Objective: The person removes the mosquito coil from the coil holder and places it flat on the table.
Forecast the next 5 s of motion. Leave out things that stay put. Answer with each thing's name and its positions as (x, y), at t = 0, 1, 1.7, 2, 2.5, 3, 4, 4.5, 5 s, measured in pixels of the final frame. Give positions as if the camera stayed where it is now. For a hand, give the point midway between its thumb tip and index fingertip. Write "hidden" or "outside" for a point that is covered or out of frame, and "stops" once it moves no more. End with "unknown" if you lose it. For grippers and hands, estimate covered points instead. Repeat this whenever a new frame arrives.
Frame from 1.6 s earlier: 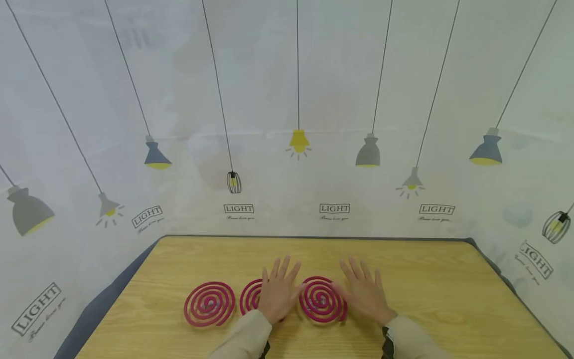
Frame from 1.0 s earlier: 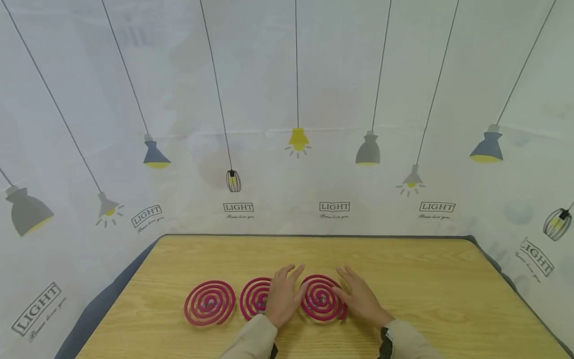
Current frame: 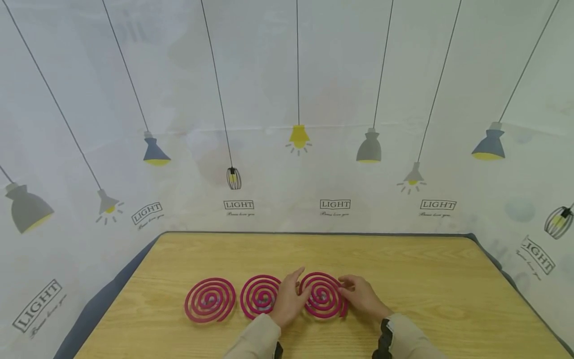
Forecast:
magenta spiral mosquito coil: (323, 295) (323, 295) (323, 293) (323, 291) (322, 287) (319, 282) (322, 268) (319, 264) (318, 263)
left hand: (307, 272) (306, 281) (305, 279) (304, 277) (303, 272) (301, 266) (303, 257) stops
right hand: (337, 280) (339, 281) (338, 277) (338, 276) (338, 273) (338, 269) (340, 256) stops

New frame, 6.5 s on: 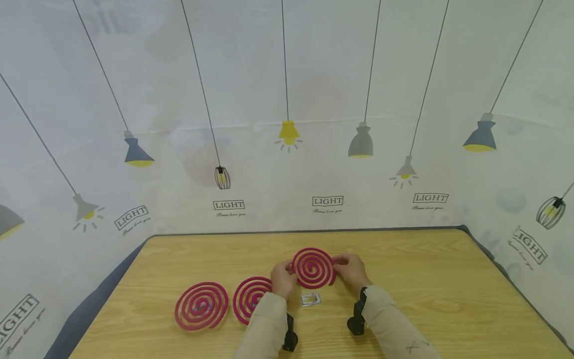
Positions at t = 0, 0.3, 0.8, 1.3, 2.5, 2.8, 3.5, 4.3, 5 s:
left hand: (295, 263) (294, 265) (295, 267) (297, 266) (288, 255) (281, 256) (265, 262) (244, 273) (242, 283)
right hand: (332, 259) (332, 260) (332, 260) (333, 260) (332, 254) (325, 254) (307, 263) (283, 280) (280, 284)

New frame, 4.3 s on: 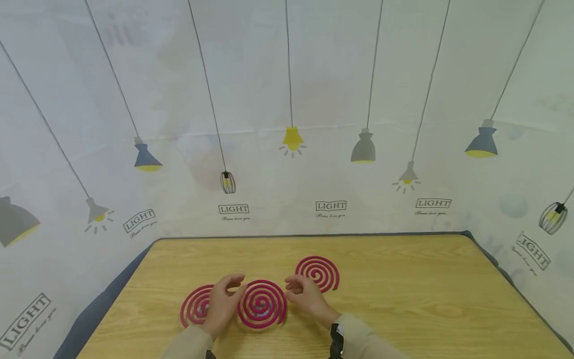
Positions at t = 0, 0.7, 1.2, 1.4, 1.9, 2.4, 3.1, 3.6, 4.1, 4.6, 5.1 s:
magenta spiral mosquito coil: (262, 304) (262, 304) (262, 304) (262, 304) (266, 303) (271, 301) (272, 301) (273, 300) (273, 298) (272, 294) (273, 288)
small metal coil holder: (262, 308) (262, 308) (262, 308) (263, 309) (267, 309) (272, 307) stops
left hand: (248, 275) (246, 285) (246, 289) (248, 289) (252, 288) (257, 286) (257, 288) (257, 287) (257, 284) (255, 281) (257, 274)
right hand: (286, 283) (284, 287) (283, 289) (284, 290) (287, 288) (292, 283) (292, 282) (292, 282) (292, 281) (291, 279) (292, 270)

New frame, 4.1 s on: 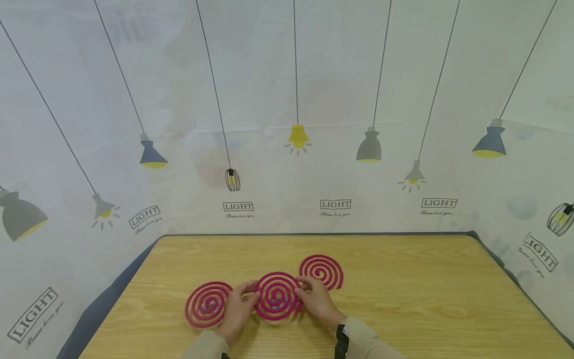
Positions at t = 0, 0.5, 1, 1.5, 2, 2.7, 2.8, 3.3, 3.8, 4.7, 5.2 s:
magenta spiral mosquito coil: (277, 296) (276, 292) (278, 286) (276, 276) (275, 268) (277, 267) (277, 267) (277, 267) (278, 269) stops
left hand: (261, 282) (260, 278) (261, 272) (261, 264) (261, 258) (260, 259) (260, 260) (260, 261) (261, 263) (260, 270) (260, 271)
right hand: (296, 279) (295, 277) (296, 268) (295, 259) (294, 253) (295, 253) (295, 253) (295, 258) (297, 260) stops

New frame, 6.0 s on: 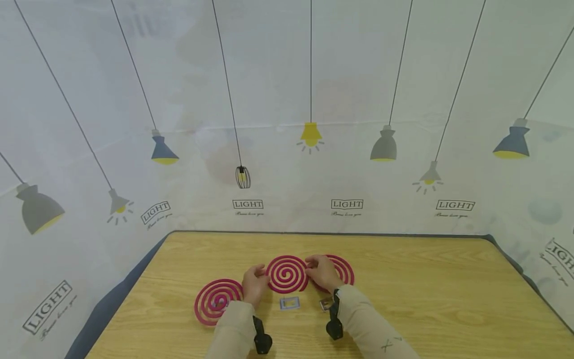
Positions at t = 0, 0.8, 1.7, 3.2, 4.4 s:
left hand: (268, 266) (263, 261) (243, 268) (205, 287) (214, 291)
right hand: (305, 262) (301, 260) (276, 270) (247, 287) (252, 289)

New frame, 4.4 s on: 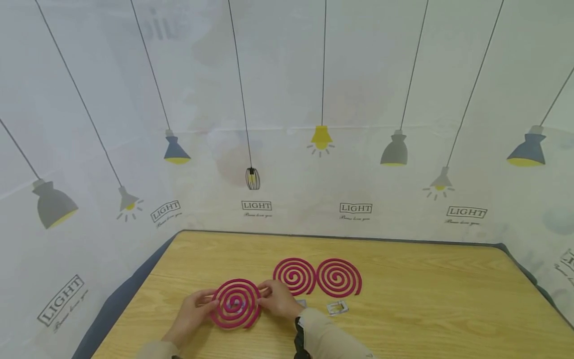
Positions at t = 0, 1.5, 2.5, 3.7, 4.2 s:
magenta spiral mosquito coil: (236, 303) (252, 301) (252, 300) (253, 285) (253, 277)
small metal coil holder: (235, 306) (252, 304) stops
left hand: (222, 290) (239, 290) (239, 288) (238, 272) (239, 266)
right hand: (259, 290) (272, 283) (272, 283) (274, 269) (274, 263)

